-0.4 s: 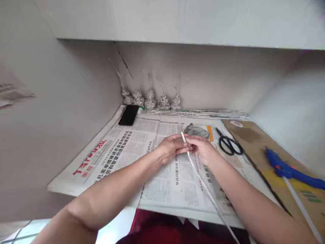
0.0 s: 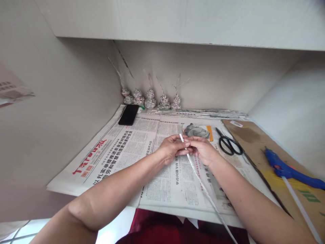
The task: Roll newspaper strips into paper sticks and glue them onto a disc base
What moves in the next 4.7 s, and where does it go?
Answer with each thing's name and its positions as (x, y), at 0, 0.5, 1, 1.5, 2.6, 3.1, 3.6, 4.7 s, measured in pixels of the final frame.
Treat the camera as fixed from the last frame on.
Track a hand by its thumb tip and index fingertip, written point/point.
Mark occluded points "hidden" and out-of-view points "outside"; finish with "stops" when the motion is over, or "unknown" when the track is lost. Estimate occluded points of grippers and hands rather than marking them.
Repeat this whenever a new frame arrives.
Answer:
blue hot glue gun: (282, 167) (282, 167) (282, 167) (282, 167) (229, 167) (218, 165) stops
left hand: (190, 143)/(187, 138) (188, 143)/(186, 137) (186, 143)/(185, 138) (186, 143)/(184, 137) (192, 147)/(190, 141) stops
right hand: (185, 142)/(186, 142) (186, 137)/(188, 141) (205, 126)/(202, 128) (250, 151)/(243, 143) (228, 177)/(222, 166) (218, 173)/(215, 165) (217, 172)/(216, 166) (220, 171)/(220, 168)

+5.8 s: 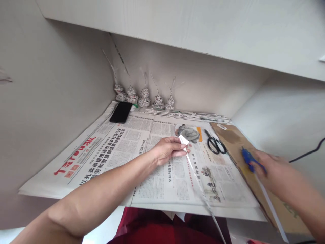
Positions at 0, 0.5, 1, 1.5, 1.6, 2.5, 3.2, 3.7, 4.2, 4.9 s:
rolled newspaper stick: (201, 188) (206, 183) (204, 181) (201, 182) (202, 179) (203, 182) (200, 181) (198, 181) (195, 180) (199, 142)
left hand: (186, 146)/(186, 143) (185, 143)/(186, 140) (185, 142)/(186, 140) (184, 141)/(183, 140) (183, 140)/(182, 139) (180, 134)/(181, 135) (178, 131)/(179, 134) (185, 137)/(184, 140) (187, 144)/(186, 146) (164, 124)/(166, 124)

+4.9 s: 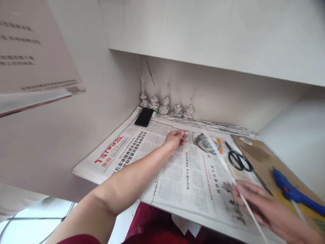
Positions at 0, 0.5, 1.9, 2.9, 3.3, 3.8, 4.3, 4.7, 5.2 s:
rolled newspaper stick: (222, 154) (223, 139) hidden hidden hidden hidden hidden hidden hidden
crumpled gray cloth: (206, 142) (206, 142) (206, 142) (203, 142) (201, 151) (195, 147) (199, 147) (201, 149) (201, 148)
left hand: (185, 131)/(186, 132) (192, 141)/(193, 142) (193, 150)/(194, 149) (196, 154)/(196, 145) (202, 154)/(201, 143) (195, 136)/(190, 145) (194, 139)/(190, 140) (197, 141)/(189, 143) (196, 139)/(193, 140)

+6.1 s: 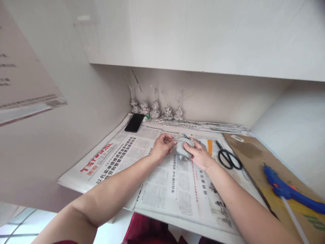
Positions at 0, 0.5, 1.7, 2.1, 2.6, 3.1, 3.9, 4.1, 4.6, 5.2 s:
crumpled gray cloth: (184, 147) (182, 147) (202, 140) (195, 143) (194, 142) (195, 143) (195, 143) (195, 142) stops
white newspaper strip: hidden hidden hidden hidden hidden hidden (144, 160) (167, 170) (170, 169) (190, 184)
white newspaper strip: hidden hidden hidden hidden hidden hidden hidden hidden (159, 171) (179, 179)
left hand: (178, 140)/(174, 139) (176, 149)/(183, 143) (168, 132)/(167, 140) (123, 128)/(120, 123) (113, 137)/(115, 136) (128, 139)/(131, 135) (161, 136)/(157, 136) (173, 138)/(170, 140) (173, 140)/(173, 137) (174, 139)/(175, 141)
right hand: (184, 144)/(183, 141) (185, 142)/(181, 144) (201, 140)/(200, 133) (198, 146)/(194, 137) (199, 146)/(194, 137) (199, 146)/(194, 137) (195, 143)/(194, 135) (194, 143)/(196, 133) (188, 144)/(186, 144) (179, 145)/(183, 150)

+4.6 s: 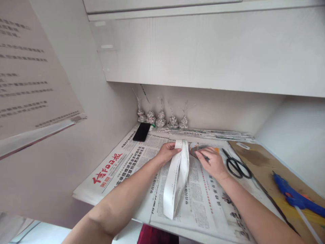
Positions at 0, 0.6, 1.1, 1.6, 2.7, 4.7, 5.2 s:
white newspaper strip: (182, 180) (203, 195) (181, 189) (183, 189) (181, 185) (174, 203) (181, 199)
white newspaper strip: (171, 182) (192, 190) (164, 162) (159, 157) (161, 148) (148, 154) (148, 154)
left hand: (183, 150)/(182, 147) (185, 149)/(185, 151) (162, 134)/(159, 142) (160, 135)/(158, 140) (154, 128)/(154, 131) unknown
right hand: (197, 154)/(195, 154) (189, 155)/(193, 160) (190, 159)/(189, 162) (190, 163)/(189, 165) (191, 162)/(192, 166) (193, 162)/(189, 161) (190, 164)/(188, 166)

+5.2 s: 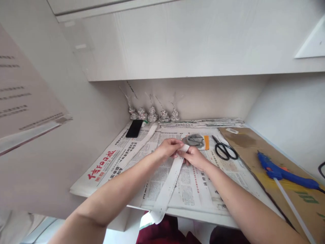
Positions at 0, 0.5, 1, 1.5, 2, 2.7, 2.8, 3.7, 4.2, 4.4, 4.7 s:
left hand: (184, 144)/(182, 144) (179, 141)/(178, 142) (184, 145)/(182, 146) (185, 145)/(182, 147) (185, 146)/(183, 148) (185, 144)/(185, 148) stops
right hand: (177, 152)/(177, 154) (185, 142)/(182, 145) (184, 145)/(181, 143) (183, 146)/(182, 145) (184, 146)/(182, 146) (184, 143)/(185, 145) (185, 143)/(185, 146) (184, 144)/(184, 146) (196, 140)/(196, 141) (195, 138)/(197, 142) (194, 141)/(195, 143)

